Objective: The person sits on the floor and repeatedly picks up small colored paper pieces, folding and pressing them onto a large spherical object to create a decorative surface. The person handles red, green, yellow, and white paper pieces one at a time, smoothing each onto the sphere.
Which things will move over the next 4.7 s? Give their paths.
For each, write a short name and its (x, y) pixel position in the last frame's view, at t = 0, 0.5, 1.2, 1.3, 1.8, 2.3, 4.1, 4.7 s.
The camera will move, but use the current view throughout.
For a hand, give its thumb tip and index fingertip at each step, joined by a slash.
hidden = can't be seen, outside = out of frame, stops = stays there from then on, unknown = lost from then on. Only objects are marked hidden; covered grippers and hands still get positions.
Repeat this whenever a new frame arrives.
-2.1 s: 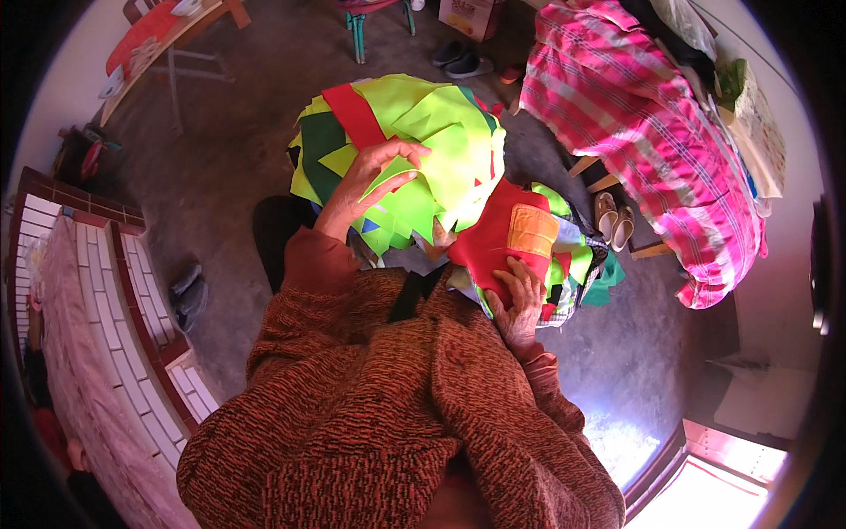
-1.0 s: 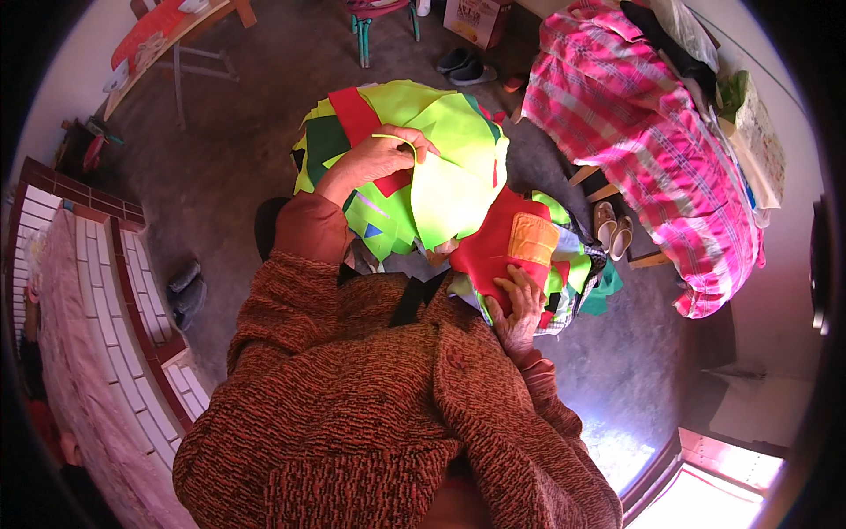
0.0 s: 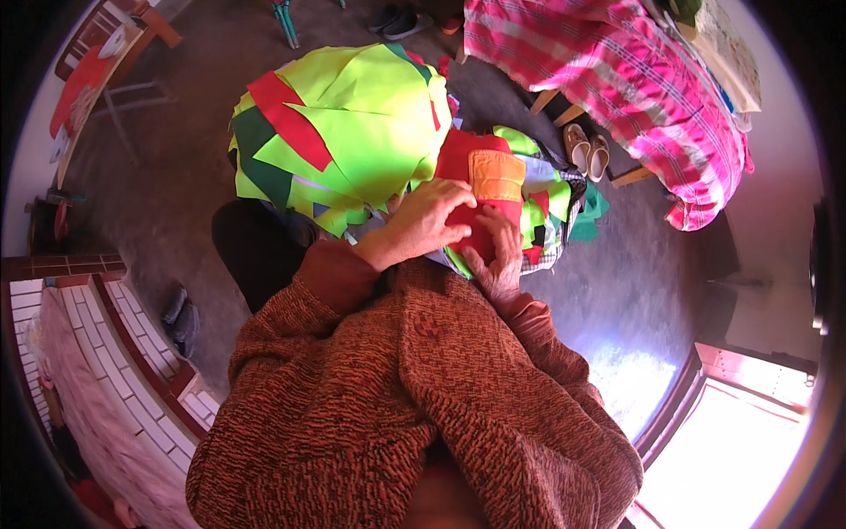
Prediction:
red fabric piece with orange patch: (476, 185) (476, 195) (484, 191) (492, 185) (507, 191) (298, 85) (287, 123) (290, 121)
left hand: (464, 229)/(471, 202) (454, 256)/(467, 222) (465, 214)/(466, 205) (458, 195)/(460, 184) (496, 173)/(494, 164) (232, 111)/(237, 104) (328, 143)/(293, 115) (331, 154)/(301, 121)
right hand: (464, 249)/(480, 218) (478, 252)/(519, 214) (521, 243)/(531, 222) (511, 245)/(524, 220) (472, 258)/(500, 217) (471, 253)/(486, 219) stops

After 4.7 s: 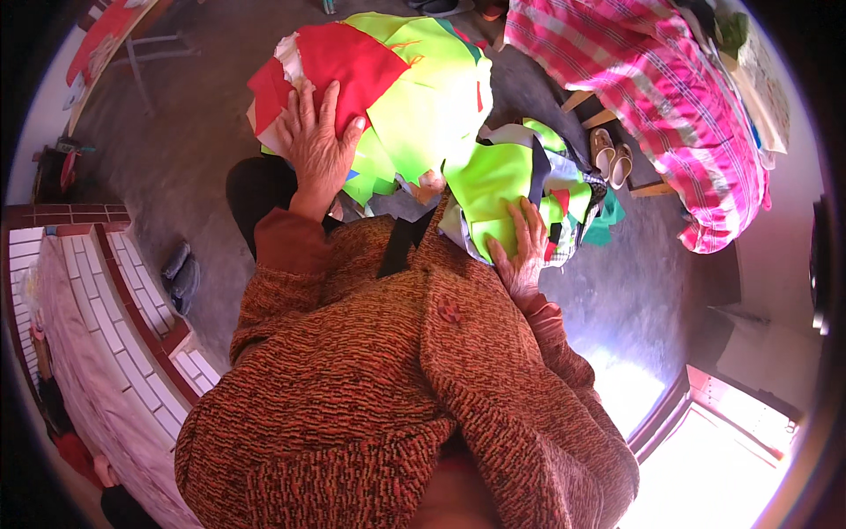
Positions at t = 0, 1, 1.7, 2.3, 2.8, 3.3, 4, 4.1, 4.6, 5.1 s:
red fabric piece with orange patch: (324, 82) (331, 53) stops
broad neon green fabric piece: (489, 181) (489, 181) (502, 186) (503, 180) (473, 153) (347, 96) (367, 135) (367, 128) (357, 119) (363, 120)
small dark navy fabric piece: (539, 169) (539, 169) (546, 182) (549, 217) (544, 206) (533, 199) stops
left hand: (364, 121)/(337, 83) (457, 194)/(443, 187) (475, 192)/(458, 191) (481, 188)/(477, 182) (465, 148)/(437, 169) (330, 91)/(337, 80) (303, 118)/(306, 112) (311, 112)/(309, 105) (308, 96)/(280, 69) (349, 110)/(338, 85)
right hand: (489, 240)/(511, 205) (515, 227)/(543, 201) (543, 197)/(550, 189) (561, 220)/(557, 214) (538, 218)/(541, 206) (527, 220)/(525, 215) (524, 218)/(525, 215) (524, 217)/(525, 216) (522, 219)/(523, 217) (515, 221)/(524, 217)

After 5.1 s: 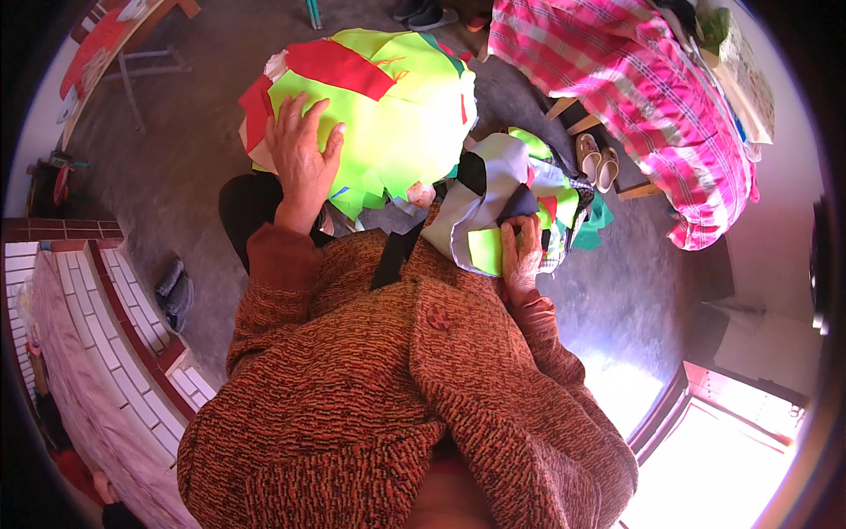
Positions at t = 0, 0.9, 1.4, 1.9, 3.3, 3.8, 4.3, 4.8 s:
long light gray fabric piece: (481, 193) (472, 201) (495, 189) (499, 185) (460, 203) (456, 217) (470, 226) (477, 229)
red triangular fabric piece: hidden hidden (510, 286) (510, 286) (510, 286) (514, 277) (544, 230) (524, 223)
long neon green fabric strip: (486, 250) (486, 250) (486, 250) (486, 250) (486, 250) (498, 248) (527, 252) (517, 251)
small dark navy fabric piece: (518, 205) (504, 205) (535, 219) (535, 224) (501, 223) (511, 223) (546, 250) (524, 252)
left hand: (338, 126)/(326, 100) (454, 237)/(449, 202) (468, 214)/(469, 191) (465, 192)/(471, 187) (406, 192)/(429, 203) (433, 215)/(421, 221) (444, 235)/(434, 227) (456, 239)/(457, 218)
right hand: (503, 228)/(512, 224) (493, 205)/(502, 186) (538, 197)/(530, 193) (527, 219)/(543, 196) (507, 216)/(529, 201) (529, 205)/(532, 199) (553, 241)/(540, 228) (492, 260)/(524, 230)

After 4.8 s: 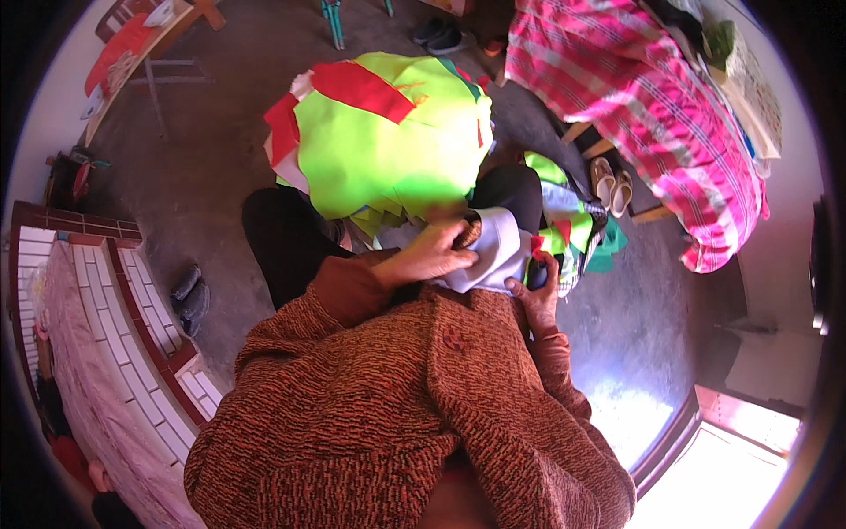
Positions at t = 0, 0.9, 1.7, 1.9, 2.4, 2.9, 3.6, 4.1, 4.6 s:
long light gray fabric piece: (492, 251) (489, 254) (512, 172) (494, 139) (400, 78) (387, 85) (404, 88) (391, 83) (396, 87)
red triangular fabric piece: (538, 246) (555, 271) (563, 266) (549, 260) (527, 257) stops
long neon green fabric strip: (530, 272) (545, 290) (549, 279) (535, 288) (527, 280) (523, 280) stops
small dark navy fabric piece: (537, 274) (571, 282) hidden hidden hidden hidden hidden hidden hidden
left hand: (471, 260)/(472, 239) (467, 261)/(462, 243) (499, 119)/(522, 111) (462, 66)/(485, 55) (326, 36)/(341, 19) (311, 54)/(313, 42) (374, 68)/(355, 68) (336, 46)/(333, 53) (344, 72)/(353, 56)
right hand: (505, 282)/(538, 253) (564, 276)/(571, 262) (573, 274)/(574, 251) (556, 271)/(558, 249) (531, 266)/(548, 253) (530, 265)/(545, 247) stops

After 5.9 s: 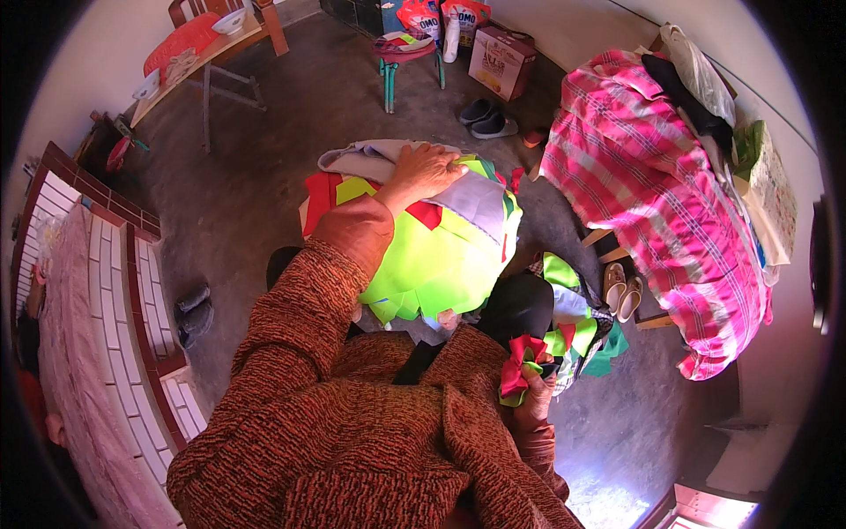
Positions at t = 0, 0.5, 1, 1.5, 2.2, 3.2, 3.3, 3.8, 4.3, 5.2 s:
long light gray fabric piece: (443, 183) (453, 184) (383, 157) stops
red triangular fabric piece: (520, 365) (522, 363) (521, 359) (512, 365) (503, 331) (442, 194) (440, 203) (441, 207) (440, 220) (444, 222)
long neon green fabric strip: (521, 389) (520, 389) (527, 374) (525, 371) (523, 374) (517, 368) (520, 370) (519, 372) (517, 372) (505, 370)
small dark navy fabric piece: hidden hidden (551, 368) (543, 369) (552, 365) (545, 362) (549, 363) (547, 363) (547, 363) (532, 355)
left hand: (463, 169)/(453, 156) (445, 169)/(431, 154) (509, 326)/(514, 306) (512, 336)/(514, 334) (486, 280)/(486, 288) (421, 163)/(414, 162) (414, 176)/(406, 172) (424, 229)/(413, 189) (437, 265)/(438, 238) (493, 371)/(503, 347)
right hand: (524, 369)/(540, 358) (526, 368)/(535, 350) (526, 363)/(541, 352) (516, 367)/(529, 349) (542, 355)/(546, 345) (534, 353)/(536, 347) (535, 353)/(537, 348) (536, 353)/(540, 347) (535, 355)/(539, 348) (529, 351)/(519, 336)

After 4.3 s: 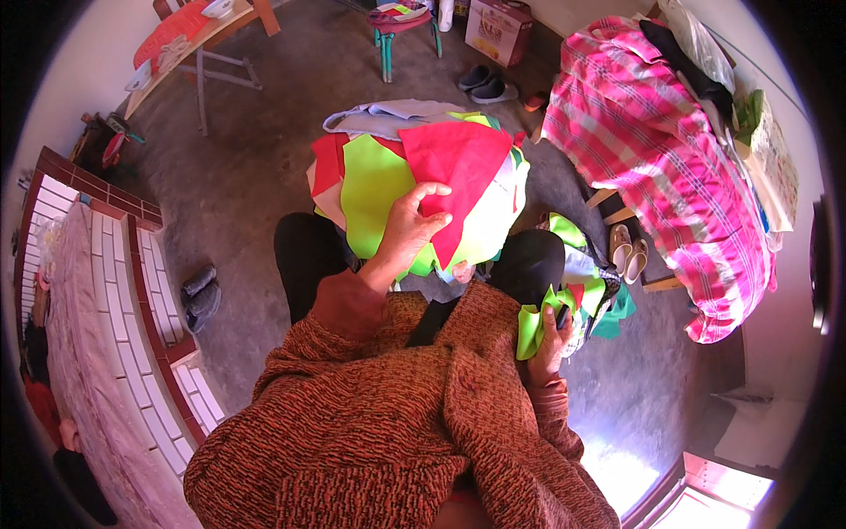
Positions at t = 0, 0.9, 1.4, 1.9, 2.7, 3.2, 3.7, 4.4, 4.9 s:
long neon green fabric strip: (533, 327) (520, 323) (516, 323) (531, 317) (494, 311) (435, 272) (454, 282) (443, 243) (421, 147)
small dark navy fabric piece: (562, 317) (548, 308) (548, 311) (572, 321) (563, 334) (574, 343) (562, 322) (612, 262) (573, 197)
left hand: (450, 218)/(451, 191) (511, 324)/(519, 299) (503, 317)/(500, 309) (501, 312)/(496, 307) (446, 281)/(460, 273) (329, 213)/(359, 184) (394, 244)/(413, 238) (295, 204)/(325, 184) (284, 134)/(291, 127)
right hand: (550, 308)/(554, 302) (545, 304)/(533, 290) (540, 306)/(536, 297) (571, 311)/(565, 301) (570, 330)/(577, 330) (582, 337)/(586, 334) (549, 310)/(552, 304) (598, 251)/(599, 246) (558, 188)/(561, 188)

